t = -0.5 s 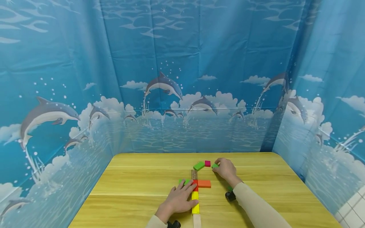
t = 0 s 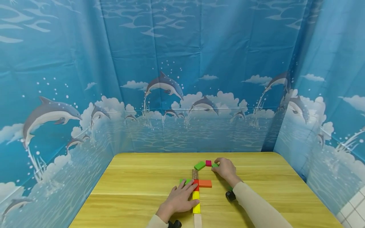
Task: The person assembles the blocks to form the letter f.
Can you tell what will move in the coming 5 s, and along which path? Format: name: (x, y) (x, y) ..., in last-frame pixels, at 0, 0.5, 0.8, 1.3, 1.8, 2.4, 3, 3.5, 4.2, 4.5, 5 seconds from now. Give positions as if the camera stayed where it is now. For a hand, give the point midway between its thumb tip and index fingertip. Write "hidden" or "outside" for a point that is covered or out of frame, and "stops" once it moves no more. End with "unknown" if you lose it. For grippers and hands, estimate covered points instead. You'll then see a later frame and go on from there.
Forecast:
small green block: (233, 188) (233, 188) (233, 188) (233, 188) (233, 188) (234, 187) (234, 187) (234, 188) (232, 188) (231, 185) (226, 180)
right hand: (219, 166) (219, 163) (222, 163) (228, 170) (231, 180) (235, 188) (236, 188) (236, 189) (235, 189) (233, 186) (229, 181)

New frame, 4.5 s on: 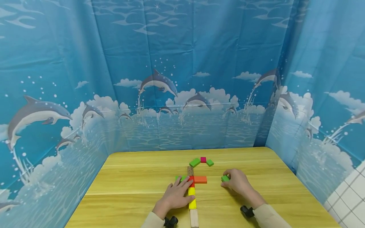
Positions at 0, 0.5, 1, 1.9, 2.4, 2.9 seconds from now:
small green block: (225, 179) (221, 174) (217, 170) (212, 165) stops
right hand: (227, 180) (223, 176) (219, 171) (216, 168) stops

